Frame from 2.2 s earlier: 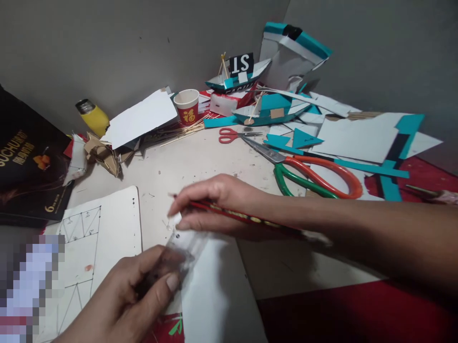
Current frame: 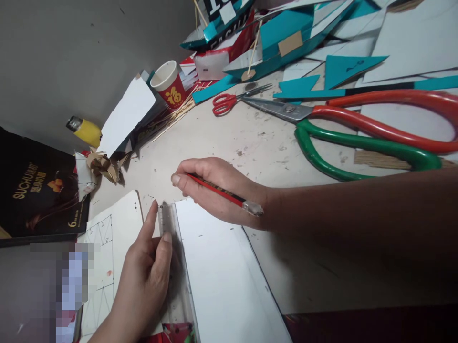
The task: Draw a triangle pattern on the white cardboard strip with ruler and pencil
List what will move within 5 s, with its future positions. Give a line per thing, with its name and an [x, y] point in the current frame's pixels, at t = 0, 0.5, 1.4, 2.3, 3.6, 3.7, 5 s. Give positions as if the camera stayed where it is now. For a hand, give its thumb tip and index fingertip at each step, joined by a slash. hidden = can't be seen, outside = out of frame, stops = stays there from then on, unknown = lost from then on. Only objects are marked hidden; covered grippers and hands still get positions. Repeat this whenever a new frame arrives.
clear plastic ruler: [175, 264] [176, 265] [178, 268] [178, 267] [166, 252] [166, 252] [170, 266]
red and black pencil: [217, 190] [219, 191] [224, 192] [237, 194] [238, 166] [240, 172] [244, 181]
left hand: [171, 230]/[154, 204] [169, 230]/[154, 202] [179, 242]/[156, 204] [179, 248]/[159, 204] [186, 268]/[147, 219] [173, 267]/[156, 226] [172, 249]/[169, 258]
right hand: [174, 178]/[182, 194] [174, 179]/[184, 195] [174, 181]/[182, 196] [174, 185]/[183, 199] [166, 195]/[172, 198] [153, 198]/[167, 205] [175, 185]/[180, 201]

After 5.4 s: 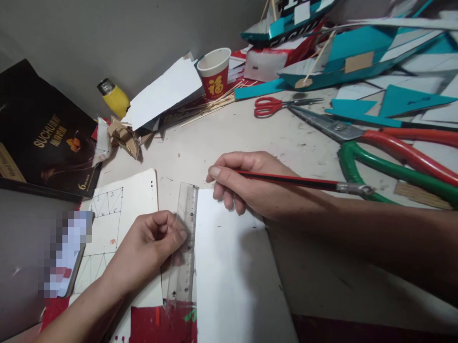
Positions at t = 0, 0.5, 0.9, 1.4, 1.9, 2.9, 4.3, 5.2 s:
red and black pencil: [288, 180] [275, 181] [272, 182] [281, 183] [289, 183] [270, 140] [247, 180] [241, 194]
left hand: [191, 229]/[178, 243] [192, 231]/[178, 250] [192, 233]/[184, 246] [195, 232]/[188, 240] stops
right hand: [207, 171]/[211, 186] [207, 170]/[211, 187] [208, 171]/[209, 187] [207, 171]/[213, 187] [207, 172]/[214, 187] [203, 175]/[204, 197] [211, 218]/[210, 226] [208, 220]/[206, 229]

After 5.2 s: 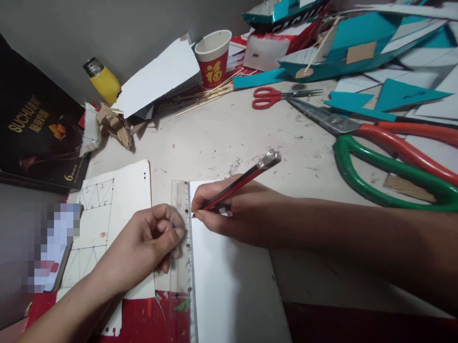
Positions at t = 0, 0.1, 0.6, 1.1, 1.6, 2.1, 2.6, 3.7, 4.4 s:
clear plastic ruler: [182, 248] [182, 248] [182, 248] [182, 248] [182, 248] [182, 248] [182, 248] [205, 232] [216, 231]
red and black pencil: [236, 186] [236, 186] [233, 185] [234, 186] [235, 186] [235, 186] [234, 184] [377, 291] [357, 268]
left hand: [188, 224]/[182, 234] [188, 224]/[182, 234] [187, 225]/[182, 235] [188, 225]/[182, 235] [188, 225]/[182, 234] [188, 227]/[182, 235] [188, 226]/[182, 234] [213, 255]/[233, 224] [221, 300]/[207, 240]
right hand: [202, 212]/[200, 221] [202, 214]/[200, 221] [202, 214]/[205, 222] [202, 214]/[204, 222] [205, 213]/[206, 223] [205, 212]/[206, 223] [208, 213]/[207, 222] [301, 255]/[278, 242] [331, 259]/[282, 243]

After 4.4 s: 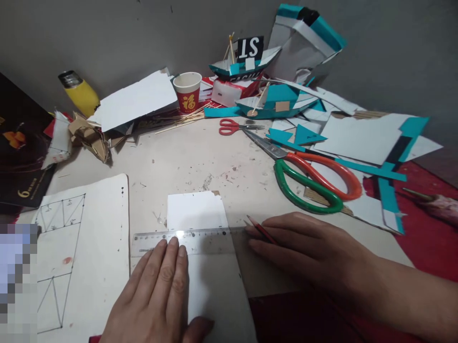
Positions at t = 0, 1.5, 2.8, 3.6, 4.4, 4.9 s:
red and black pencil: [293, 259] [297, 260] [301, 263] [218, 204] [203, 199] [198, 203]
right hand: [279, 255]/[246, 247] [284, 256]/[253, 247] [282, 255]/[255, 247] [180, 224]/[184, 236] [173, 219]/[180, 229] [170, 222]/[189, 238]

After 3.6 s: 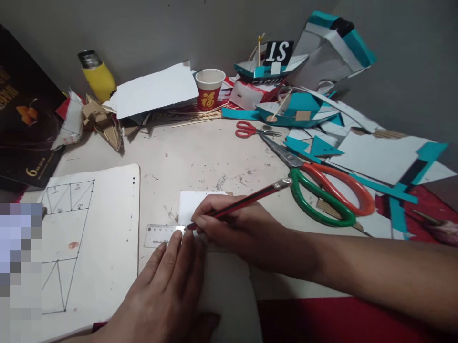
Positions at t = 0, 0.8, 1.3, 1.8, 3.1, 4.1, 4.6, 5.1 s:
red and black pencil: [240, 204] [222, 197] [219, 200] [232, 203] [290, 215] [331, 245] [336, 228] [357, 237]
left hand: [208, 307]/[203, 248] [203, 302]/[203, 248] [200, 299]/[204, 246] [205, 304]/[203, 248] [205, 298]/[204, 248] [206, 298]/[205, 248] [207, 304]/[204, 248] [208, 302]/[203, 248]
right hand: [199, 220]/[201, 232] [189, 214]/[196, 225] [188, 217]/[207, 235] [199, 218]/[219, 235] [232, 222]/[243, 238] [246, 232]/[250, 242] [254, 227]/[252, 240] [268, 231]/[262, 240]

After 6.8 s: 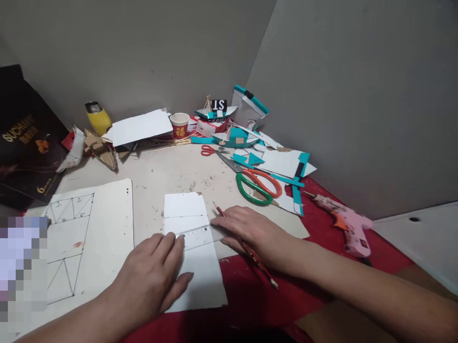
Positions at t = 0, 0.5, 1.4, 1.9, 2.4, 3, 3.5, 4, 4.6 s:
clear plastic ruler: [192, 237] [198, 229] [194, 202] [215, 209] [210, 214] [226, 192] [224, 193] [207, 198] [202, 229]
red and black pencil: [245, 246] [263, 235] [255, 181] [269, 170] [259, 172] [275, 164] [277, 166] [270, 171] [250, 185]
white cardboard strip: [193, 251] [193, 251] [193, 251] [187, 245] [191, 248] [178, 186] [204, 234] [200, 242] [208, 245]
left hand: [186, 268]/[184, 240] [165, 248]/[177, 236] [169, 226]/[172, 237] [177, 223]/[167, 197] [176, 202]/[165, 192] [142, 187]/[140, 184] [174, 244]/[164, 224] [190, 252]/[180, 235] [203, 213]/[196, 221]
right hand: [223, 239]/[212, 228] [222, 225]/[214, 215] [216, 172]/[217, 174] [226, 157]/[226, 168] [221, 161]/[220, 171] [241, 147]/[243, 155] [239, 152]/[241, 158] [229, 160]/[234, 165] [213, 173]/[211, 182]

